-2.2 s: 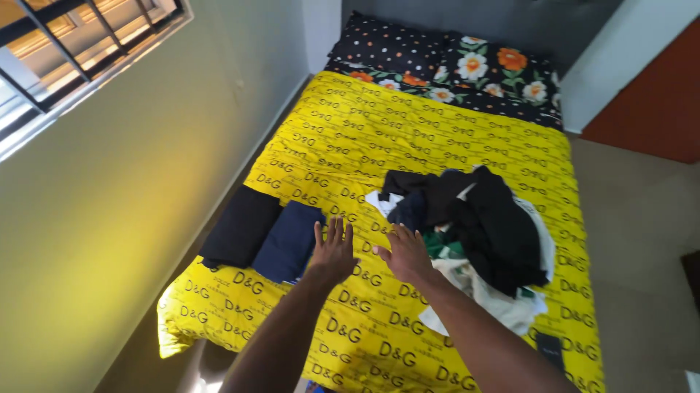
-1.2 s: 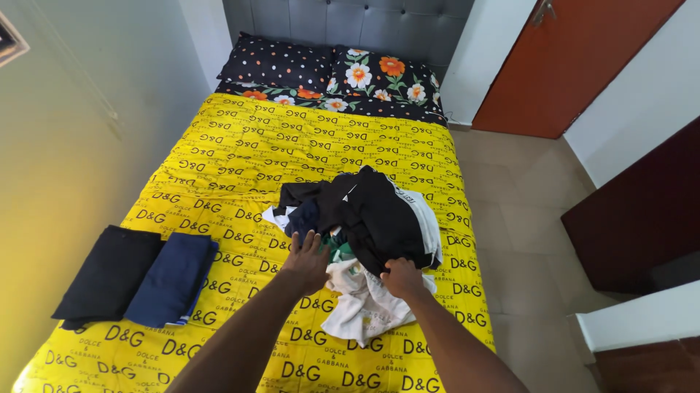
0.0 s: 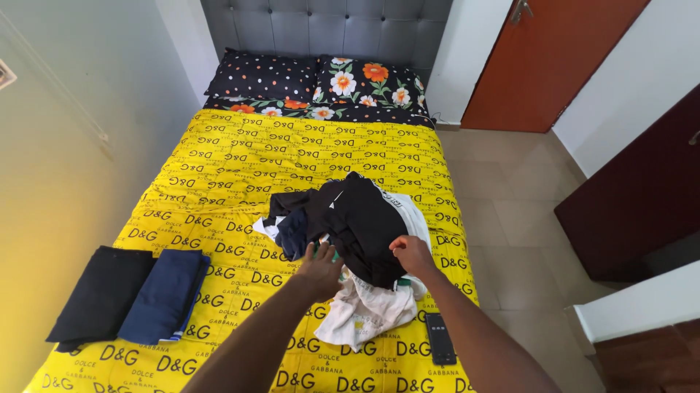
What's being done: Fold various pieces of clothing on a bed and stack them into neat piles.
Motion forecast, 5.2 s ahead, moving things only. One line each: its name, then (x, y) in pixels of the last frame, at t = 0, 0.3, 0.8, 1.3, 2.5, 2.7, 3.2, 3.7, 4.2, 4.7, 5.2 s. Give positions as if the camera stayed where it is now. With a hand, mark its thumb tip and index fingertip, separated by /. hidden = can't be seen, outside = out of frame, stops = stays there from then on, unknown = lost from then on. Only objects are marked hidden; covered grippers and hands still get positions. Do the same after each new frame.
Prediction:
black track pants with white side stripes: (365, 227) (362, 222) (362, 222) (360, 217) (273, 198) (238, 190) (193, 160) (208, 150) (225, 136) (250, 115) (256, 121)
left hand: (341, 288)/(342, 256) (346, 288)/(344, 258) (335, 287)/(335, 258) (359, 271)/(350, 228) (226, 149)/(237, 141) (178, 143)/(161, 100) (17, 81)/(13, 50) (18, 103)/(29, 81) outside outside outside
right hand: (395, 251)/(393, 249) (374, 271)/(374, 269) (365, 270)/(376, 259) (388, 201)/(385, 199) (257, 167)/(268, 164) (208, 139)/(207, 145) (216, 62)/(226, 23) (221, 26)/(235, 1) (276, 60)/(308, 44) outside outside

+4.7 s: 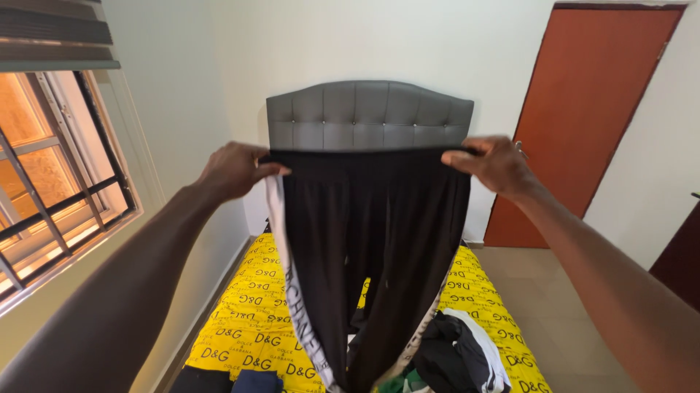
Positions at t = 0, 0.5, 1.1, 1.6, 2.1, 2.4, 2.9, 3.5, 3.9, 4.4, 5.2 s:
black track pants with white side stripes: (366, 251) (370, 255) (361, 251) (356, 250) (353, 257) (357, 261) (361, 258) (358, 256) (360, 256) (359, 256) (355, 264)
left hand: (287, 176)/(282, 171) (293, 158)/(284, 161) (288, 144)/(277, 145) (295, 145)/(288, 148) (339, 152)/(331, 154) (350, 152)/(340, 148) (353, 146)/(351, 149) (353, 160)/(350, 139) (337, 151)/(339, 137) (321, 146)/(321, 137) (294, 187)/(317, 189)
right hand: (444, 165)/(464, 177) (437, 162)/(452, 168) (429, 141)/(431, 138) (420, 140)/(416, 135) (392, 147)/(383, 148) (372, 162)/(363, 156) (358, 162)/(360, 153) (374, 161)/(389, 169) (385, 176)/(394, 171) (386, 163)/(382, 159) (356, 161)/(354, 169)

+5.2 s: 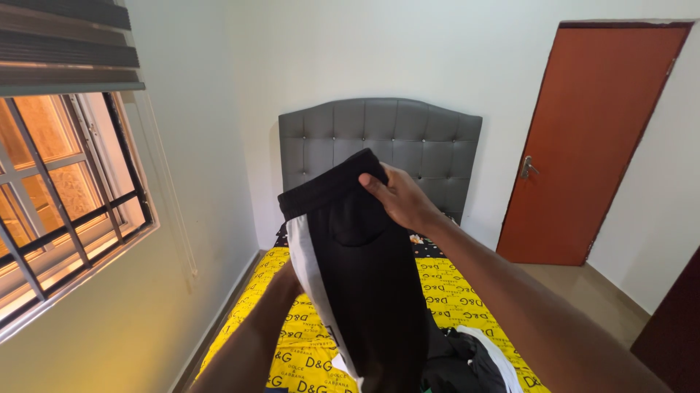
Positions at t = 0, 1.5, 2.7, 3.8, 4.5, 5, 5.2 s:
black track pants with white side stripes: (361, 278) (328, 282) (329, 282) (334, 297) (324, 309) (344, 299) (345, 303)
left hand: (300, 203)/(322, 204) (288, 307)/(305, 303) (305, 271)/(318, 265) (293, 253)/(320, 252) (277, 255)/(296, 259) (311, 251)/(310, 244) (305, 241)/(310, 238)
right hand: (361, 177)/(359, 184) (386, 255)/(366, 287) (378, 219)/(375, 231) (386, 222)/(375, 233) (371, 232)/(378, 254) (387, 212)/(404, 235) (392, 215)/(406, 235)

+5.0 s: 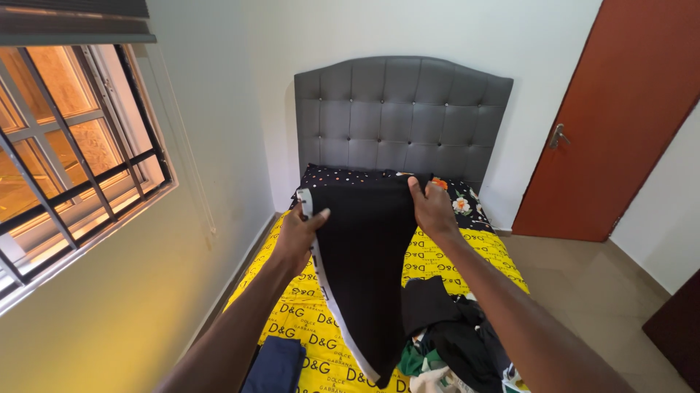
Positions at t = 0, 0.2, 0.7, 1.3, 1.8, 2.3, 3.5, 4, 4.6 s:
black track pants with white side stripes: (363, 264) (363, 268) (346, 273) (381, 267) (358, 270) (377, 268) (371, 271) (372, 282) (365, 275)
left hand: (331, 214)/(329, 207) (325, 204)/(330, 200) (315, 196)/(326, 202) (341, 216)/(342, 221) (330, 195)/(337, 203) (348, 223)/(341, 226) (338, 211)/(335, 214) (337, 212)/(333, 220) (343, 219)/(327, 183)
right hand: (413, 177)/(429, 202) (417, 180)/(430, 203) (407, 203)/(397, 220) (419, 178)/(406, 195) (419, 192)/(407, 211) (416, 194)/(409, 201) (409, 207)/(402, 206) (410, 206)/(415, 206) (408, 222)/(399, 205)

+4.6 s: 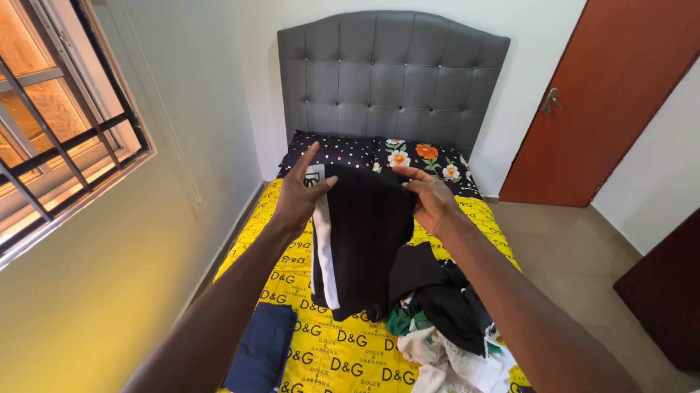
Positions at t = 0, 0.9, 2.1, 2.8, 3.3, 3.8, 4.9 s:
black track pants with white side stripes: (358, 238) (357, 242) (344, 258) (340, 315) (349, 322) (347, 307) (307, 274)
left hand: (334, 180)/(317, 143) (331, 187)/(331, 163) (319, 207)/(302, 200) (317, 281)/(307, 270) (335, 310)/(340, 299) (329, 296)/(324, 292) (272, 255)/(265, 255)
right hand: (403, 184)/(393, 167) (397, 183)/(391, 165) (385, 198)/(393, 195) (384, 258)/(387, 253) (396, 273)/(399, 265) (385, 268)/(385, 263) (309, 235)/(310, 233)

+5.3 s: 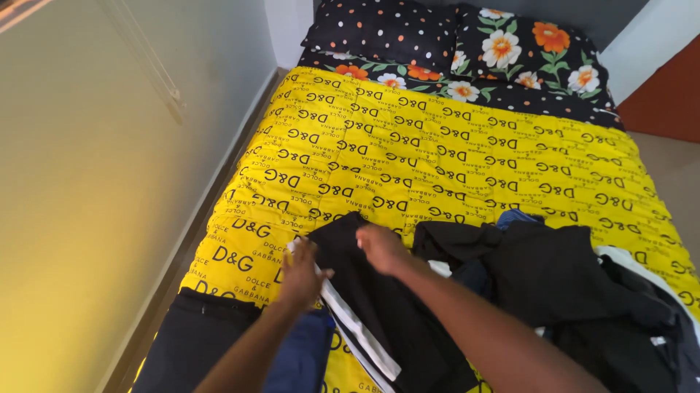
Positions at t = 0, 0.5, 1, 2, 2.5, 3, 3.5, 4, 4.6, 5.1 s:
black track pants with white side stripes: (385, 311) (383, 301) (383, 301) (395, 351) outside outside outside outside outside outside
left hand: (330, 271)/(308, 242) (381, 309)/(358, 275) (406, 351)/(392, 318) outside outside outside (407, 386)/(376, 345) outside/(377, 349) (379, 360)/(347, 346) (376, 345)/(367, 328)
right hand: (360, 241)/(360, 240) (398, 272)/(399, 249) (420, 330)/(415, 310) outside outside outside (462, 319)/(465, 309) (417, 370)/(417, 338) (419, 338)/(420, 334) (421, 323)/(426, 300)

